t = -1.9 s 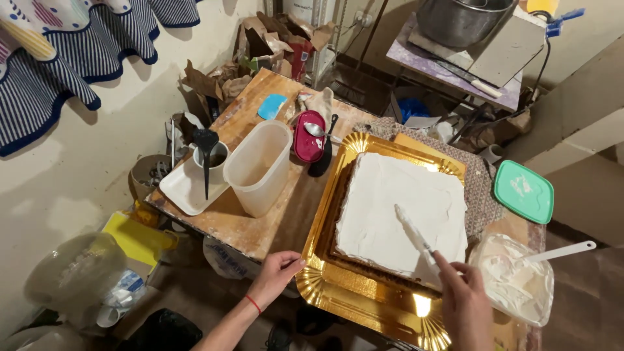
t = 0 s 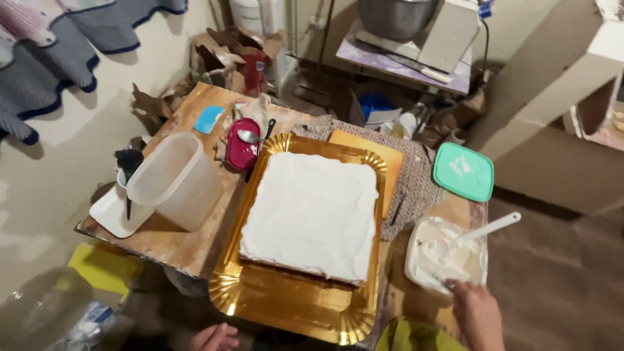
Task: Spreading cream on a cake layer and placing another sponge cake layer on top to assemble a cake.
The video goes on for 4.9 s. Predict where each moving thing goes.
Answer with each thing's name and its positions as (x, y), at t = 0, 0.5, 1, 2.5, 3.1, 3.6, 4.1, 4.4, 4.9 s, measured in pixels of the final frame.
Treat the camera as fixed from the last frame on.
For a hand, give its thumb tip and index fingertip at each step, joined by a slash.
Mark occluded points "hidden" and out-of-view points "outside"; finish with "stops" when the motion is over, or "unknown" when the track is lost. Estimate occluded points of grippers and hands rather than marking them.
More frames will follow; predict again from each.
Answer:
offset spatula with black handle: (444, 281) (463, 282) stops
square sponge cake layer: (374, 159) (374, 159) (374, 159) (380, 155) (463, 115) (358, 186) (330, 209) (335, 210) (335, 212)
right hand: (458, 293)/(450, 281) (463, 228)/(460, 217) (400, 188)/(399, 182) (408, 167)/(420, 165) (539, 114)/(532, 111) (446, 179)/(439, 175) (400, 196)/(400, 196) stops

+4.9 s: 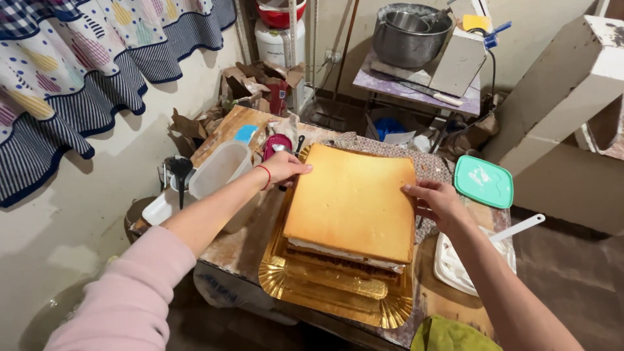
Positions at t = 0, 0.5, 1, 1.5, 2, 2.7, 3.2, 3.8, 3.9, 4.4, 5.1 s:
square sponge cake layer: (353, 202) (353, 204) (345, 204) (359, 211) (353, 207) (358, 205) (364, 204) (361, 204) (361, 204) (359, 206) (370, 207)
left hand: (311, 167)/(307, 173) (311, 172)/(303, 177) (316, 178)/(308, 154) (315, 190)/(304, 166) (292, 204)/(281, 193) (302, 200)/(297, 184) (416, 223)/(417, 191) (414, 225)/(414, 192) (414, 225)/(415, 192) (411, 226)/(409, 193) (368, 222)/(363, 189)
right hand: (407, 187)/(408, 186) (404, 191)/(409, 188) (422, 201)/(426, 188) (426, 232)/(431, 212) (421, 226)/(422, 204) (418, 226)/(419, 205) (429, 214)/(431, 191) (416, 218)/(417, 191) (416, 218)/(417, 192) (422, 216)/(419, 190) (403, 237)/(392, 204)

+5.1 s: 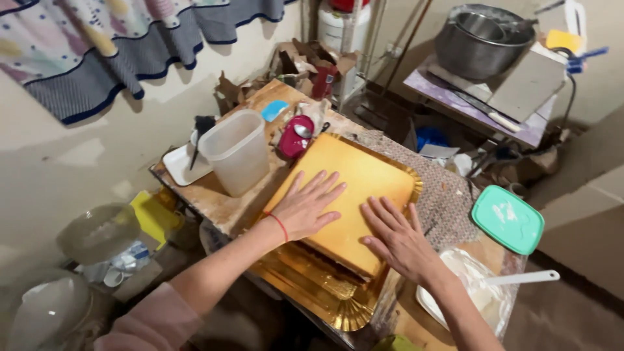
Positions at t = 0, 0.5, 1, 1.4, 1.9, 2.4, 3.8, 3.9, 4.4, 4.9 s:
square sponge cake layer: (344, 202) (334, 201) (338, 198) (338, 195) (335, 198) (346, 195) (370, 200) (370, 203) stops
left hand: (337, 215)/(342, 182) (335, 215)/(338, 182) (342, 191)/(351, 165) (341, 190)/(348, 165) (349, 190)/(357, 162) (362, 196)/(369, 168) (399, 201)/(404, 170) (400, 204)/(405, 175) (403, 204)/(412, 176) (406, 205)/(412, 178)
right hand: (364, 240)/(365, 204) (361, 240)/(361, 204) (348, 198)/(360, 167) (344, 198)/(356, 167) (386, 195)/(400, 163) (458, 232)/(476, 202) (473, 253)/(483, 222) (465, 250)/(473, 220) (444, 243)/(441, 220) (439, 234)/(434, 214)

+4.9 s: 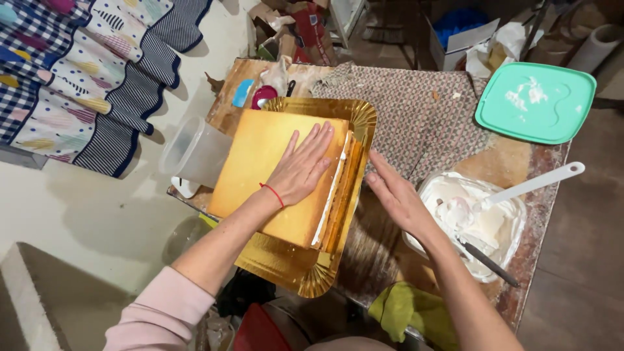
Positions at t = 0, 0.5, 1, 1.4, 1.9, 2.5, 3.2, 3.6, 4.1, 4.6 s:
square sponge cake layer: (281, 175) (286, 172) (288, 169) (288, 168) (287, 181) (287, 181) (257, 182) (227, 192) (217, 191) (217, 191)
gold tray with cream-covered layer cake: (292, 196) (292, 196) (292, 196) (292, 196) (292, 196) (345, 205) (315, 185) (311, 182) (319, 167) (308, 170)
left hand: (327, 161)/(329, 127) (319, 182)/(319, 147) (322, 182)/(317, 144) (327, 190)/(320, 151) (253, 198)/(229, 165) (257, 230)/(263, 226) (254, 224)/(263, 223) (252, 220)/(264, 219) (307, 271)/(317, 270) (261, 204)/(272, 208)
right hand: (371, 178)/(374, 154) (371, 186)/(375, 158) (371, 191)/(374, 163) (370, 194)/(374, 166) (366, 197)/(368, 165) (291, 216)/(268, 185) (281, 210)/(259, 183) (261, 214)/(243, 188) (251, 186)/(247, 153) (252, 185)/(243, 162)

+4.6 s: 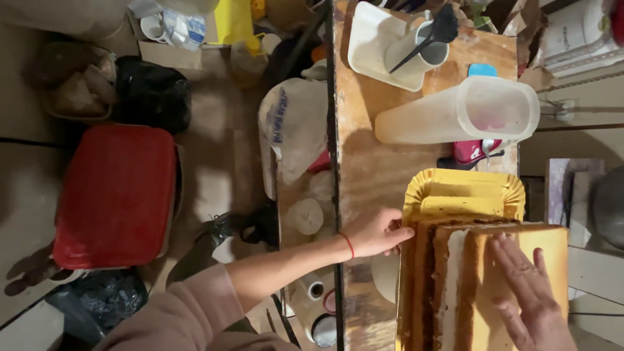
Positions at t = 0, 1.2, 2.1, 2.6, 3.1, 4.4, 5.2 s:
square sponge cake layer: (519, 295) (516, 290) (509, 283) (508, 281) (507, 284) (505, 287) (497, 293)
gold tray with cream-covered layer cake: (460, 271) (458, 269) (456, 269) (454, 268) (453, 273) (448, 269) (449, 282)
left hand: (411, 233)/(399, 236) (400, 240)/(392, 245) (379, 243)/(378, 243) (375, 250)/(374, 249) (385, 242)/(386, 236) (385, 229)/(388, 225) (418, 266)/(434, 245)
right hand: (497, 296)/(501, 243) (466, 310)/(474, 252) (502, 282)/(501, 235) (503, 277)/(491, 239) (515, 262)/(513, 221) (515, 214)/(508, 197) outside

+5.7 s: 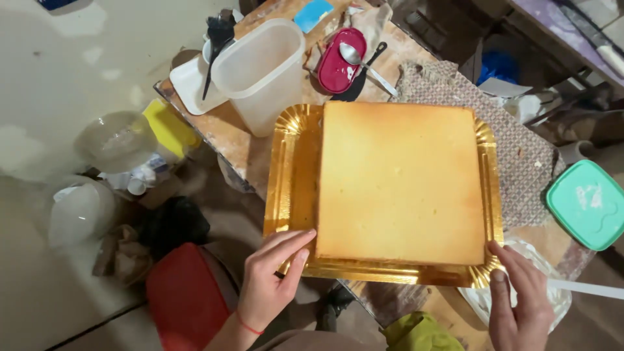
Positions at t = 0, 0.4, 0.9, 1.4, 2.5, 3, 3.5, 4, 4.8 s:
left hand: (303, 249)/(308, 230) (307, 257)/(310, 237) (309, 258)/(311, 237) (325, 283)/(306, 243) (324, 273)/(311, 246) (318, 276)/(311, 244) (309, 173)/(302, 134) (331, 123)/(332, 90) (373, 232)/(384, 181)
right hand: (494, 270)/(497, 246) (487, 274)/(490, 247) (478, 267)/(488, 240) (488, 261)/(493, 232) (473, 257)/(488, 231) (480, 261)/(486, 239) (524, 160)/(514, 138) (478, 112)/(471, 92) (393, 220)/(399, 170)

